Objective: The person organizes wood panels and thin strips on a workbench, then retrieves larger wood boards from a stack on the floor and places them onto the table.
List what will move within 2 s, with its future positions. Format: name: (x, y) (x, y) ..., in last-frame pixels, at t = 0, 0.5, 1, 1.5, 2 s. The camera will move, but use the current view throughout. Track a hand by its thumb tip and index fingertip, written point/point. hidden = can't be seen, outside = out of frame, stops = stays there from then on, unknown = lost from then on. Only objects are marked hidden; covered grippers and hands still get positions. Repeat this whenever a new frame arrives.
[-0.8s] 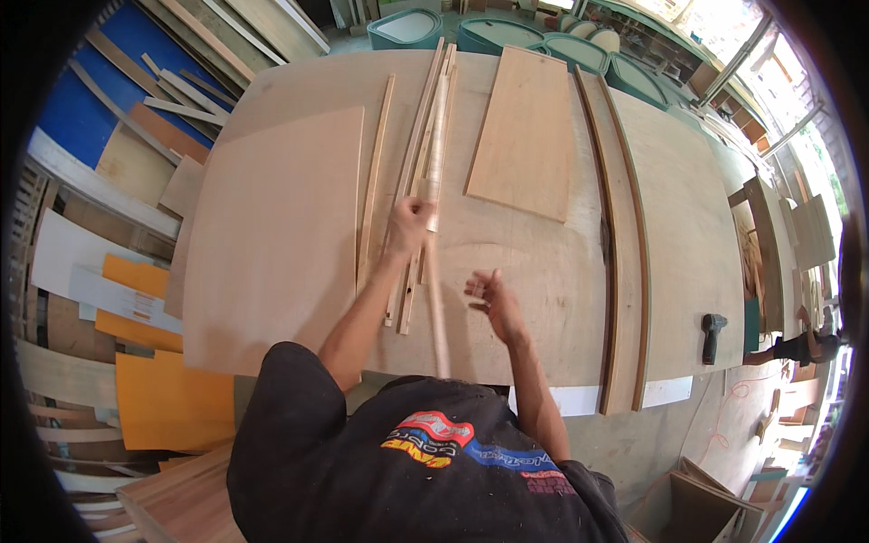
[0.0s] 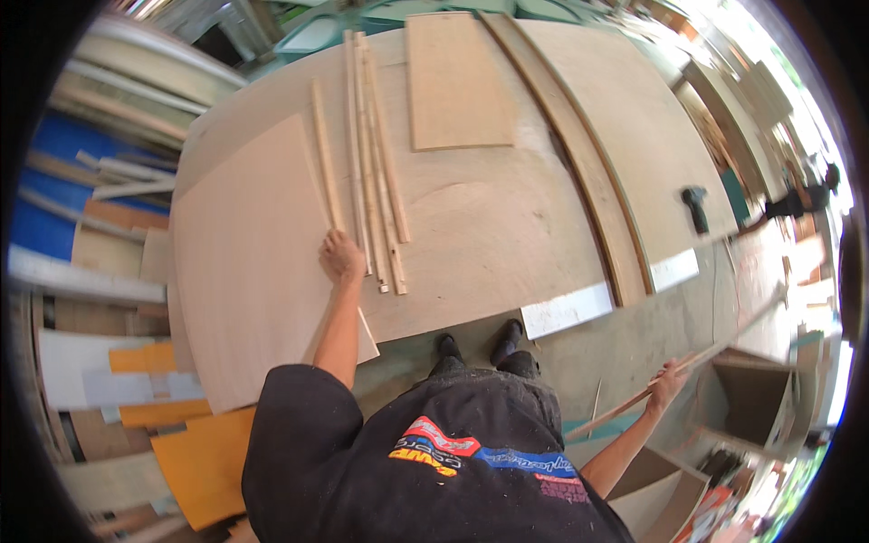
long thin pale wood strip: (672, 375) (591, 434) (590, 419) (631, 305) hidden
shorter thin wood strip: (327, 174) (348, 171) (364, 184) (384, 176) (383, 176)
left hand: (348, 245)/(333, 232) (357, 246)/(349, 233) (367, 281)/(359, 275) (380, 301)/(365, 288) (422, 314)/(410, 309)
right hand: (668, 360)/(670, 358) (576, 439)/(578, 436) (577, 430)/(578, 428) (620, 329)/(631, 319) (558, 375)/(557, 379)

